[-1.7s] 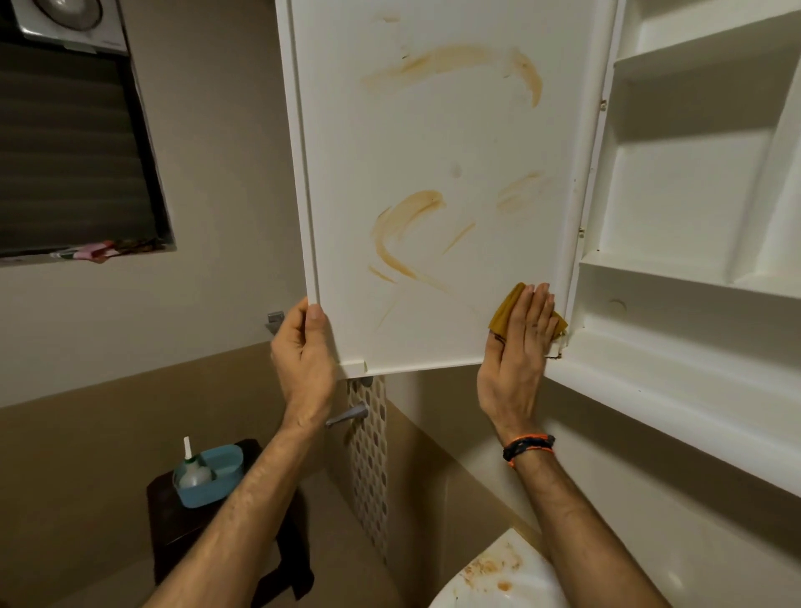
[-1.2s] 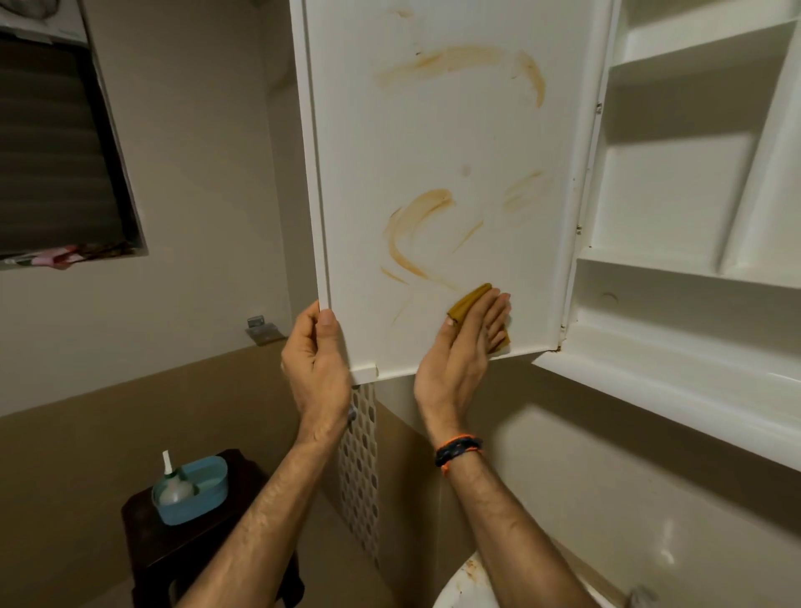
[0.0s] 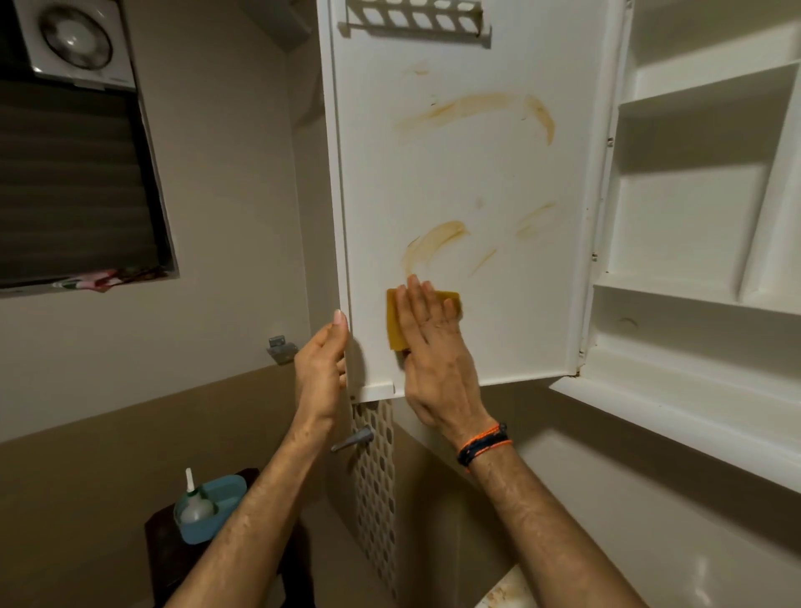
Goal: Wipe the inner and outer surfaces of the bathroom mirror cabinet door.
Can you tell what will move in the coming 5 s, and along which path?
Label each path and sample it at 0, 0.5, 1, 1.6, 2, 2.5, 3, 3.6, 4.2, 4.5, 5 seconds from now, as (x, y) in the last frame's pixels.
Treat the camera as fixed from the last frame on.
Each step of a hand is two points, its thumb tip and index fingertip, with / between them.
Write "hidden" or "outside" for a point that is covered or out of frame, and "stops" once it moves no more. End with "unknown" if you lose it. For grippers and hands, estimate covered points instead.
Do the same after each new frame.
yellow cleaning cloth: (413, 316) (537, 292) (536, 264) (397, 282) (375, 246) (482, 229) (541, 217) (472, 183) (373, 139) (415, 132) (550, 112)
white mirrored cabinet door: (466, 188) (469, 186) (468, 186) (470, 189) (470, 190) (466, 191) (465, 195) (466, 202) (471, 204) (467, 209) (464, 211)
left hand: (343, 314)/(368, 318) (341, 245)/(360, 244) (339, 249)/(352, 249) (345, 249)/(363, 251) (342, 249)/(364, 241) (338, 229)/(348, 226) (334, 170)/(344, 175) (335, 168)/(341, 160) (333, 168)/(359, 160) (331, 146)/(367, 152) (323, 73)/(350, 74)
right hand: (409, 340)/(409, 284) (546, 316)/(555, 260) (523, 284)/(546, 233) (370, 304)/(384, 251) (357, 269)/(357, 215) (466, 250)/(475, 196) (535, 235)/(550, 185) (450, 205)/(468, 146) (352, 167)/(358, 102) (398, 159)/(404, 90) (544, 133)/(564, 70)

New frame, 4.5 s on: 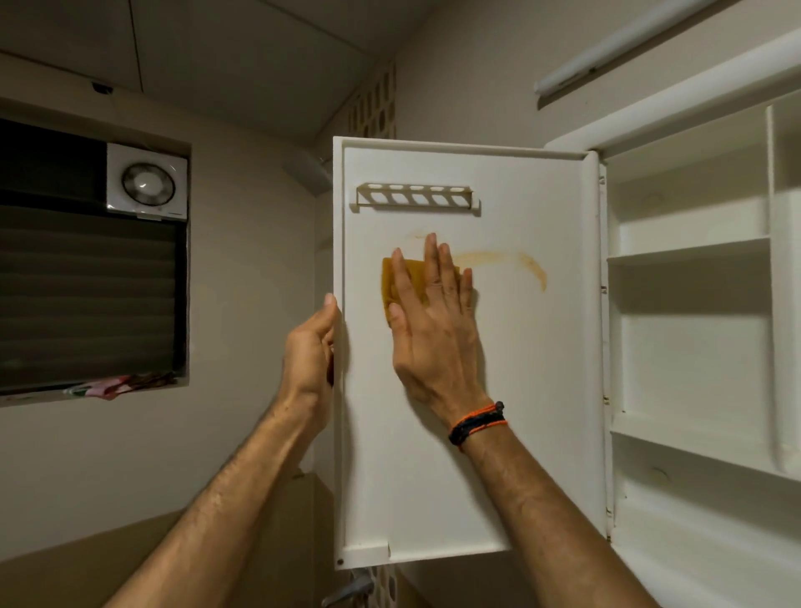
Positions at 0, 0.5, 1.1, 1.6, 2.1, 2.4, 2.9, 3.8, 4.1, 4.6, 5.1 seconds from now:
yellow cleaning cloth: (416, 283) (542, 266) (476, 243) (417, 246) (540, 230) (547, 227) (549, 172) (551, 205) (523, 231) (371, 253) (498, 248)
white mirrored cabinet door: (469, 347) (469, 344) (468, 343) (466, 342) (466, 342) (465, 339) (465, 331) (466, 332) (464, 340) (467, 344) (465, 346)
left hand: (336, 296)/(371, 299) (334, 236)/(359, 235) (337, 234)/(356, 234) (337, 233)/(361, 236) (334, 239)/(354, 240) (335, 213)/(364, 223) (332, 153)/(359, 164) (334, 191)/(365, 203) (334, 234)/(355, 231) (334, 252)/(365, 246) (334, 260)/(356, 259)
right hand: (399, 306)/(406, 250) (539, 283)/(551, 233) (456, 265)/(469, 210) (405, 270)/(408, 212) (532, 243)/(555, 199) (534, 239)/(552, 191) (538, 189)/(560, 139) (542, 225)/(548, 173) (506, 252)/(520, 202) (353, 279)/(358, 223) (490, 269)/(496, 219)

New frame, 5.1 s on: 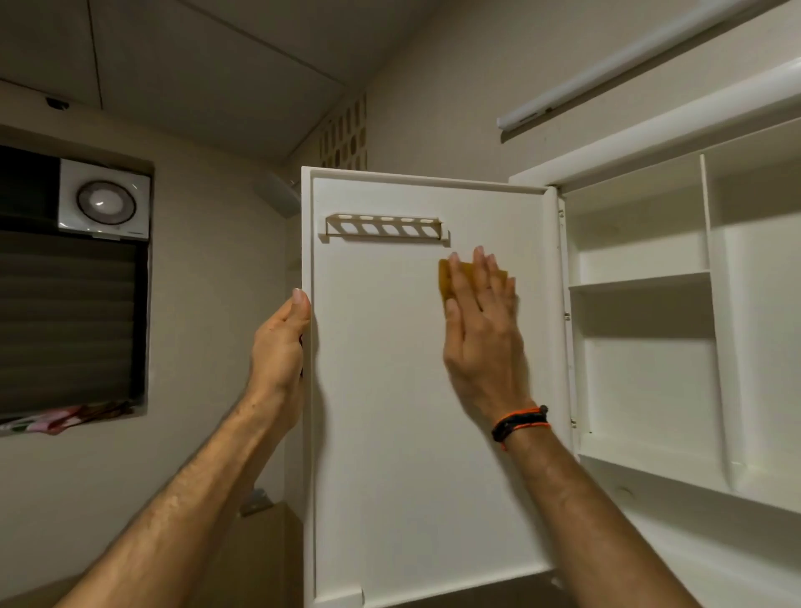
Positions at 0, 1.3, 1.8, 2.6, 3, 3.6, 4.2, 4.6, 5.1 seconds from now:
yellow cleaning cloth: (466, 280) (439, 290) (405, 285) (340, 258) (269, 190) (292, 264) (285, 345) (277, 466) (274, 573)
white mirrored cabinet door: (436, 376) (442, 381) (412, 377) (390, 387) (382, 377) (345, 373) (361, 385) (373, 357) (382, 362)
left hand: (302, 292)/(325, 290) (305, 294)/(333, 299) (307, 302)/(329, 292) (298, 302)/(303, 291) (310, 305)/(322, 284) (301, 339)/(284, 309) (260, 401)/(318, 413) (268, 431)/(318, 461) (280, 463)/(322, 506)
right hand: (458, 300)/(463, 252) (448, 312)/(438, 252) (402, 260)/(416, 251) (346, 256)/(324, 226) (274, 174)/(263, 172) (294, 281)/(303, 247) (278, 365)/(298, 330) (257, 491)/(294, 454) (253, 601)/(292, 549)

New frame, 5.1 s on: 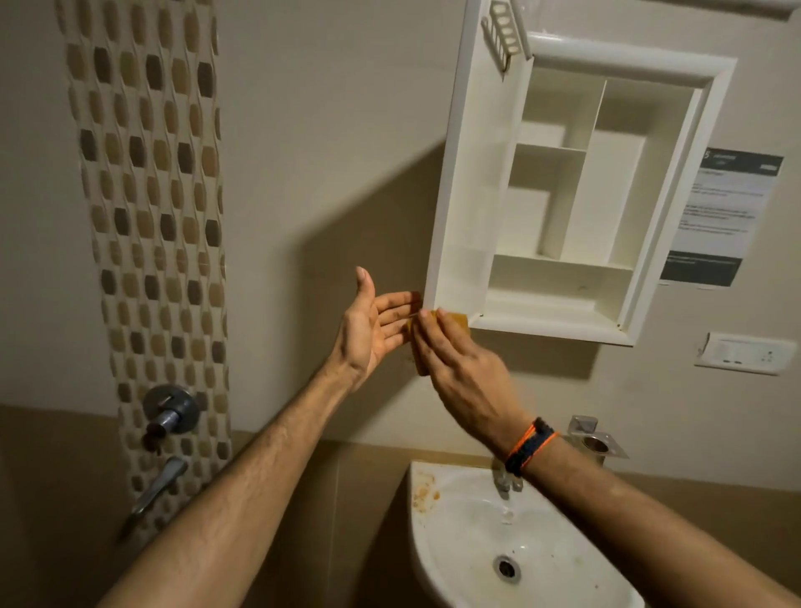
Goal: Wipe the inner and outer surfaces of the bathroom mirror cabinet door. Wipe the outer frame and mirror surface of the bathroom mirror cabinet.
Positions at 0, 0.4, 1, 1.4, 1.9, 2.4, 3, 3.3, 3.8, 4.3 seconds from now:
yellow cleaning cloth: (434, 338) (427, 387) (456, 330) (534, 339) (671, 325) (642, 296) (619, 289) (623, 291) (661, 213) (710, 82)
white mirrored cabinet door: (471, 176) (468, 182) (481, 168) (536, 180) (600, 194) (585, 196) (575, 186) (575, 185) (567, 202) (567, 202)
left hand: (361, 271)/(419, 297) (368, 271)/(418, 299) (398, 246)/(440, 266) (486, 265)/(525, 280) (648, 305)/(637, 288) (608, 290)/(619, 260) (588, 275)/(595, 254) (588, 276)/(596, 254) (615, 210)/(622, 181) (642, 114)/(653, 65)
right hand: (445, 354)/(425, 326) (438, 411)/(413, 375) (467, 334)/(462, 292) (541, 346)/(542, 294) (668, 327)/(675, 290) (638, 298)/(636, 267) (618, 285)/(619, 265) (620, 288)/(625, 271) (664, 212)/(666, 197) (709, 95)/(724, 61)

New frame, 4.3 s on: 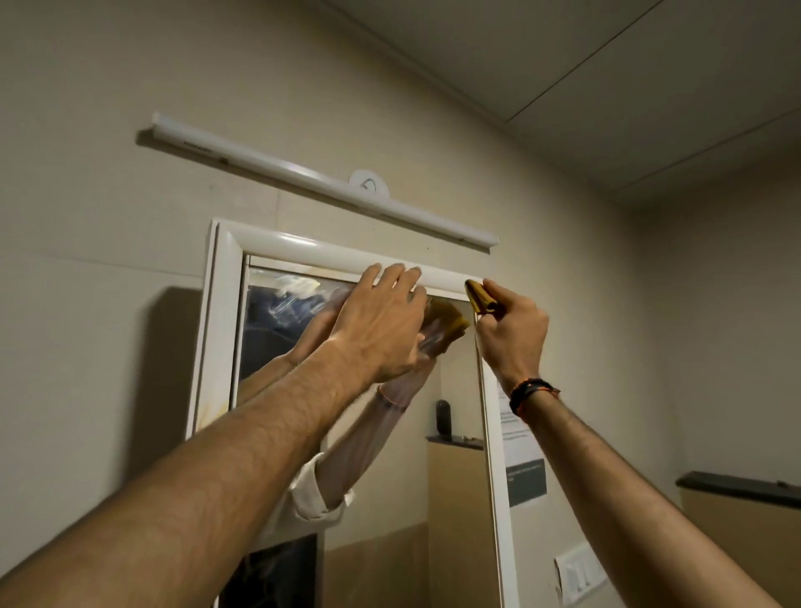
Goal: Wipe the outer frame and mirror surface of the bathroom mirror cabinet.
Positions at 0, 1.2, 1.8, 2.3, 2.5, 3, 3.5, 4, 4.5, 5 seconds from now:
yellow cleaning cloth: (482, 298) (445, 287) (395, 275) (412, 280) (374, 271) (303, 263) (233, 239) (214, 314) (214, 305) (207, 487)
left hand: (432, 333)/(425, 279) (423, 319)/(416, 258) (373, 299)/(358, 237) (290, 268)/(268, 206) (274, 264)/(260, 203) (221, 237)/(223, 207) (155, 192)/(229, 208) (125, 284)/(215, 283) (103, 334)/(197, 325) (78, 446)/(183, 422)
right hand: (487, 312)/(487, 279) (441, 314)/(445, 265) (380, 299)/(396, 247) (412, 318)/(415, 257) (370, 312)/(378, 244) (308, 290)/(302, 237) (220, 270)/(215, 205) (219, 349)/(204, 284) (226, 353)/(212, 272) (227, 541)/(186, 459)

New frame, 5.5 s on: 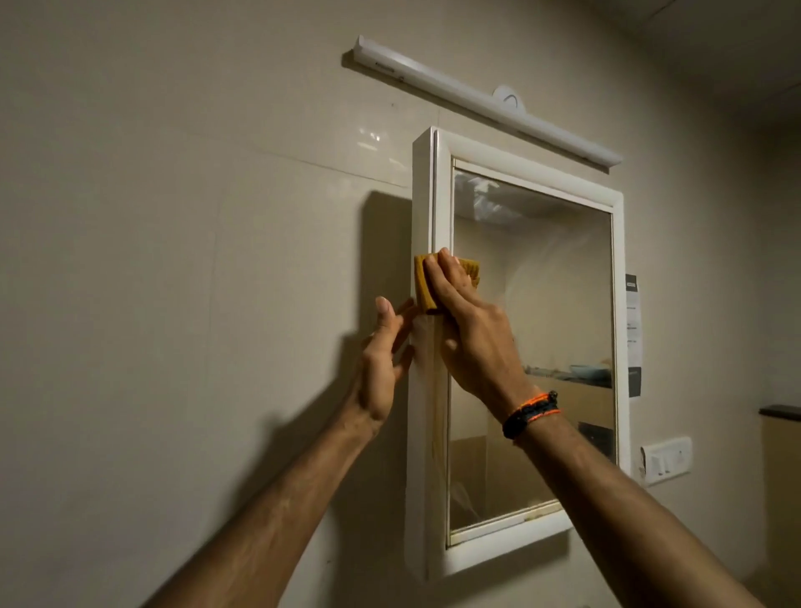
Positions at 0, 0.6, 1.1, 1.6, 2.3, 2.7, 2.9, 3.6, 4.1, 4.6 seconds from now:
yellow cleaning cloth: (439, 281) (439, 414) (439, 399) (436, 481) (439, 602) (458, 530) (444, 546) (445, 559) outside (467, 568)
left hand: (389, 301)/(426, 295) (384, 383)/(416, 374) (379, 404)/(420, 392) (381, 468)/(420, 453) (379, 514)/(410, 495) (376, 513)/(411, 502) (379, 517)/(412, 505) (379, 519)/(413, 506) (387, 522)/(411, 507) (412, 528)/(412, 505)
right hand: (441, 313)/(436, 256) (447, 442)/(430, 386) (435, 429)/(433, 376) (441, 510)/(430, 450) outside/(429, 572) (477, 570)/(468, 504) (454, 589)/(443, 523) (454, 606)/(440, 536) outside/(472, 573) (474, 551)/(505, 531)

